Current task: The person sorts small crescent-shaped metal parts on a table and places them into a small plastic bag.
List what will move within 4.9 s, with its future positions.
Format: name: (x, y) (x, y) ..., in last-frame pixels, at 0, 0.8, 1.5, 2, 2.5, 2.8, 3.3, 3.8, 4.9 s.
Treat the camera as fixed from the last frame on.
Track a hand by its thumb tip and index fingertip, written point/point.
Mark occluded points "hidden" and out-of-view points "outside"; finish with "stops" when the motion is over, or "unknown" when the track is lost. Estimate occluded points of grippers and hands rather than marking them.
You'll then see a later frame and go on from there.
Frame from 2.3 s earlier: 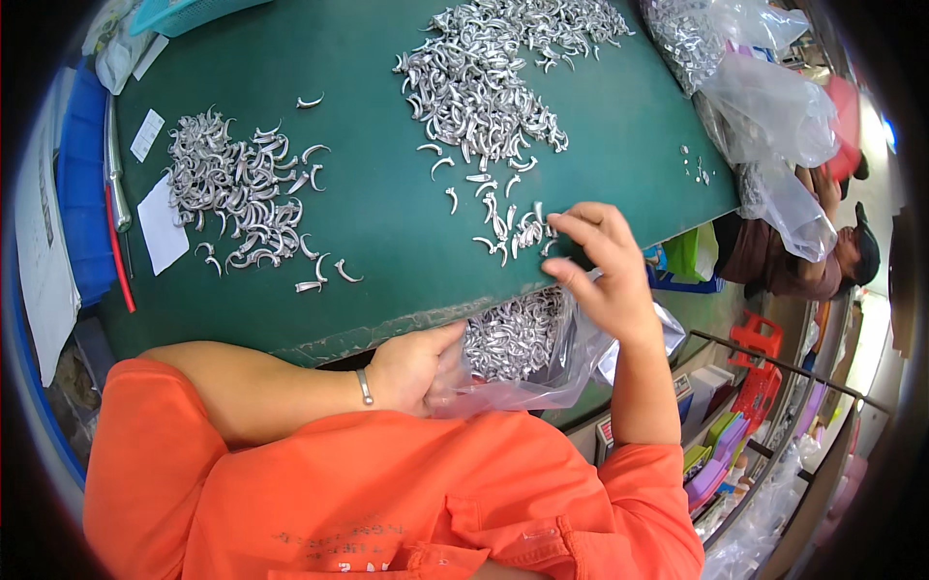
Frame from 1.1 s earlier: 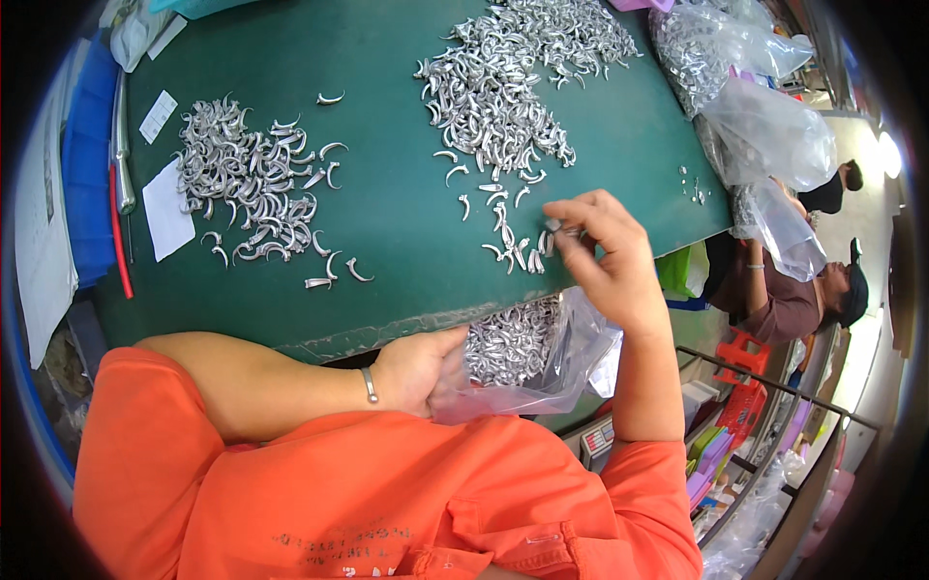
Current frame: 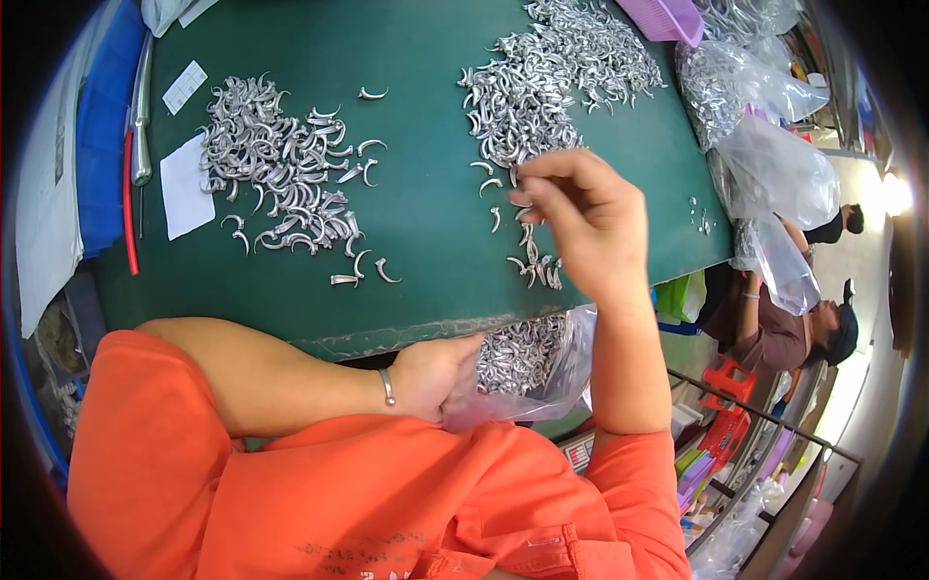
clear plastic bag of metal parts: (525, 371) (527, 371) (531, 366) (539, 365) (544, 364) (542, 369) (529, 368) (526, 367) (509, 385)
crescent-shaped metal part: hidden hidden (548, 236) (444, 161) (432, 149) hidden hidden hidden hidden
left hand: (484, 330)/(474, 354) (480, 325)/(468, 356) (478, 328)/(466, 355) (488, 330)/(492, 349) (493, 327)/(492, 354) (492, 331)/(478, 357) (480, 320)/(480, 341) (470, 329)/(489, 338) (463, 326)/(485, 336)
right hand: (524, 179)/(516, 168) (544, 231)/(539, 217) (566, 229)/(565, 216) (467, 150)/(458, 130) (444, 120)/(446, 103) outside (612, 254)/(592, 226) (575, 293)/(582, 271) (517, 346)/(518, 335)

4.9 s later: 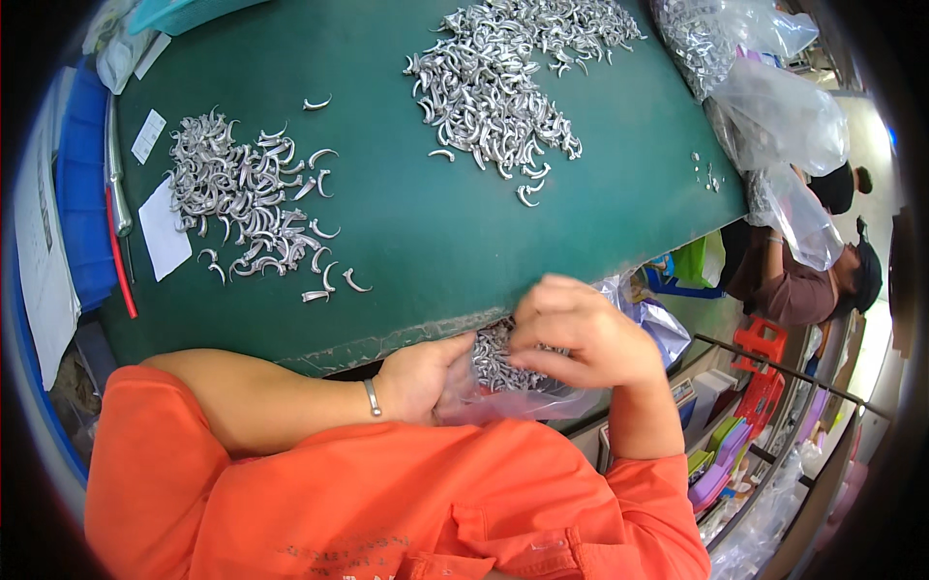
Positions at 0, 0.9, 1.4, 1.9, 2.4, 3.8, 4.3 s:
clear plastic bag of metal parts: (511, 383) (529, 361) (534, 356) (521, 364) (517, 371) (517, 371) (530, 358)
small bunch of silver metal parts: hidden (492, 199) (521, 238) (518, 238) (508, 232) hidden hidden
left hand: (457, 324)/(479, 333) (479, 323)/(495, 338) (470, 324)/(477, 339) (466, 317)/(473, 337) (476, 314)/(471, 339) (472, 325)/(489, 335) (470, 320)/(463, 349)
right hand: (516, 340)/(515, 328) (523, 204)/(482, 171) (613, 251)/(599, 220) (549, 305)/(554, 283) (531, 315)/(538, 286) (507, 276)/(490, 241) (577, 221)/(549, 198)

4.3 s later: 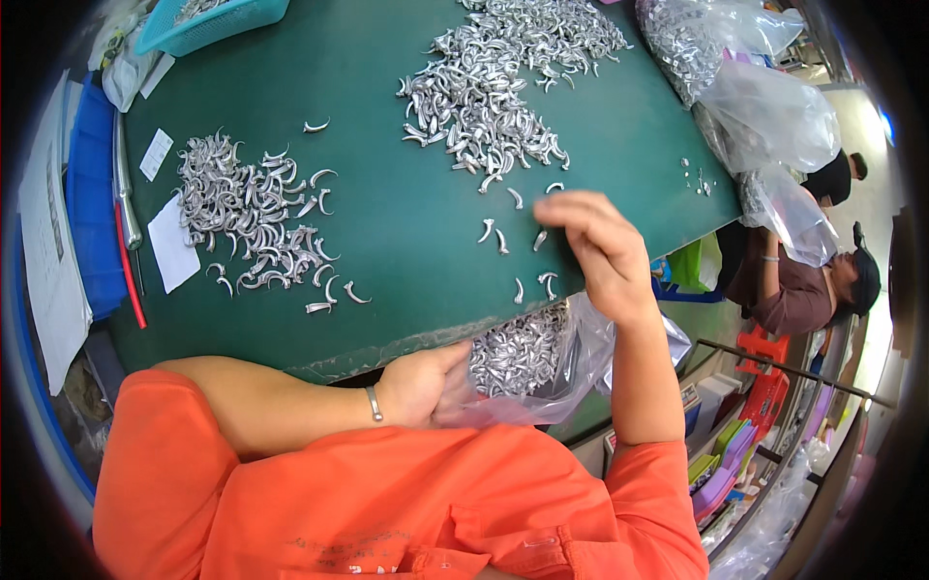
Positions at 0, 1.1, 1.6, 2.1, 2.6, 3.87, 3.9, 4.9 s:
clear plastic bag of metal parts: (525, 365) (512, 388) (527, 367) (516, 376) (521, 371) (519, 371) (514, 376) (528, 363)
crescent-shaped metal part: hidden hidden (416, 182) (416, 182) (416, 182) (397, 206) (353, 218) hidden
left hand: (466, 330)/(459, 358) (471, 322)/(464, 346) (475, 337)/(499, 338) (463, 331)/(473, 344) (473, 328)/(484, 341) (470, 329)/(465, 355) stops
right hand: (565, 231)/(536, 209) (549, 334)/(498, 337) (559, 228)/(533, 206) (546, 342)/(535, 315) (523, 258)/(514, 237) (446, 212)/(442, 191) (401, 222)/(389, 201) (497, 185)/(467, 148)

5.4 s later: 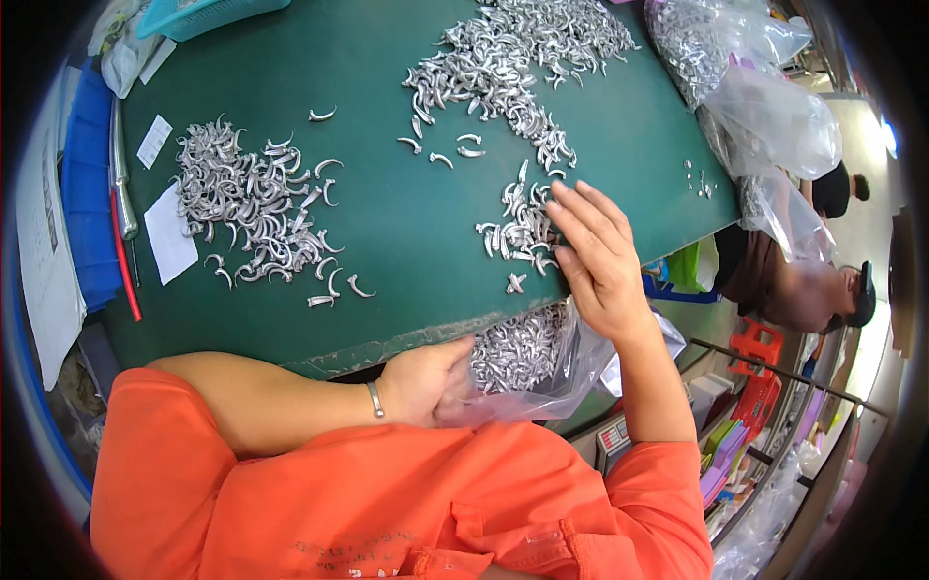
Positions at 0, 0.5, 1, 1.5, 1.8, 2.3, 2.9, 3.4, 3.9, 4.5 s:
clear plastic bag of metal parts: (525, 365) (520, 367) (503, 375) (509, 375) (511, 377) (529, 364) (507, 388) (532, 361) stops
small bunch of silver metal parts: (521, 229) (520, 240) (514, 217) (514, 217) (514, 217) (521, 199) hidden hidden hidden hidden
small bunch of silver metal parts: hidden hidden hidden hidden hidden hidden (541, 137) (487, 201) (494, 223) (494, 223)
left hand: (473, 329)/(457, 353) (470, 332)/(476, 348) (473, 325)/(475, 345) (475, 321)/(473, 341) (475, 325)/(475, 342) (470, 326)/(463, 350) (474, 319)/(465, 352) (472, 329)/(450, 359) (474, 330)/(458, 355) (473, 332)/(496, 340)
right hand: (551, 255)/(535, 215) (553, 293)/(561, 266) (549, 350)/(533, 343) (535, 333)/(524, 318) (499, 305)/(483, 278) (546, 236)/(533, 211) (490, 343)/(466, 328) (552, 195)/(522, 164) (573, 260)/(569, 239) (556, 207)/(553, 192)

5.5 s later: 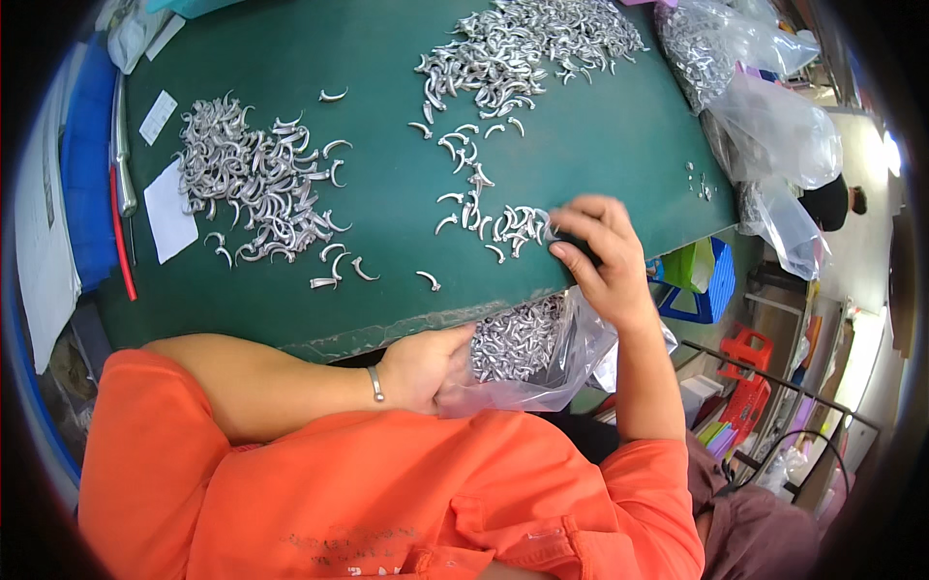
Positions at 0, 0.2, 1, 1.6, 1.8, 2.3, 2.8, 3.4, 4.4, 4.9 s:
clear plastic bag of metal parts: (527, 358) (515, 364) (506, 370) (509, 360) (510, 359) (519, 358) (535, 347) (561, 292) (517, 354) (498, 373)
small bunch of silver metal parts: (504, 226) (472, 219) stops
left hand: (469, 315)/(469, 337) (474, 314)/(473, 331) (472, 314)/(453, 344) (469, 312)/(473, 328) (477, 308)/(472, 328) (457, 320)/(487, 322) (488, 315)/(475, 340) (520, 303)/(526, 291) (469, 313)/(485, 324) (474, 309)/(497, 323)
right hand: (567, 239)/(560, 216) (543, 308)/(538, 293) (524, 334)/(516, 321) (515, 258)/(517, 242) (521, 252)/(522, 237) (555, 257)/(555, 244) (567, 231)/(564, 218) (576, 226)/(577, 221) (550, 250)/(542, 234) (499, 338)/(477, 311)

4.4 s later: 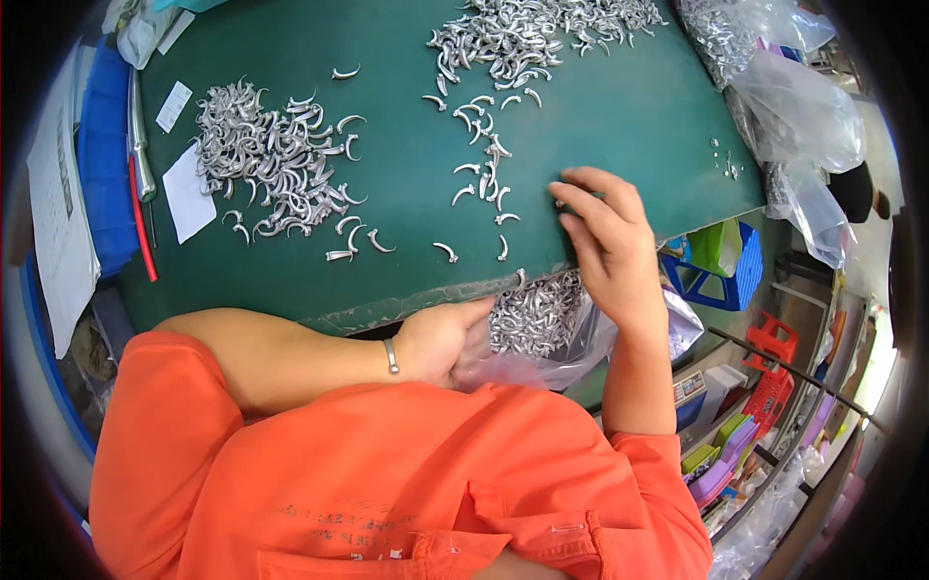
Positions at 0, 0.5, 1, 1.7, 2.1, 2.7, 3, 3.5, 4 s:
clear plastic bag of metal parts: (537, 329) (518, 348) (535, 338) (532, 336) (528, 339) (546, 328) (559, 325) (553, 324) (530, 332)
small bunch of silver metal parts: (486, 184) (486, 184) (475, 182) (518, 213) hidden hidden hidden hidden hidden
small bunch of silver metal parts: hidden hidden hidden hidden hidden (509, 71) (509, 71) (556, 213) (561, 200)
left hand: (490, 286)/(505, 297) (495, 282)/(518, 297) (503, 283)/(523, 287) (499, 288)/(513, 301) (498, 287)/(504, 304) (497, 292)/(499, 309) (504, 292)/(508, 319) (492, 293)/(482, 316) (493, 282)/(503, 303)
right hand: (571, 222)/(562, 205) (519, 311)/(495, 282) (492, 223)/(478, 190) (545, 277)/(549, 246) (531, 284)/(528, 263) (499, 182)/(497, 183) outside (590, 191)/(561, 168) (546, 299)/(554, 250)

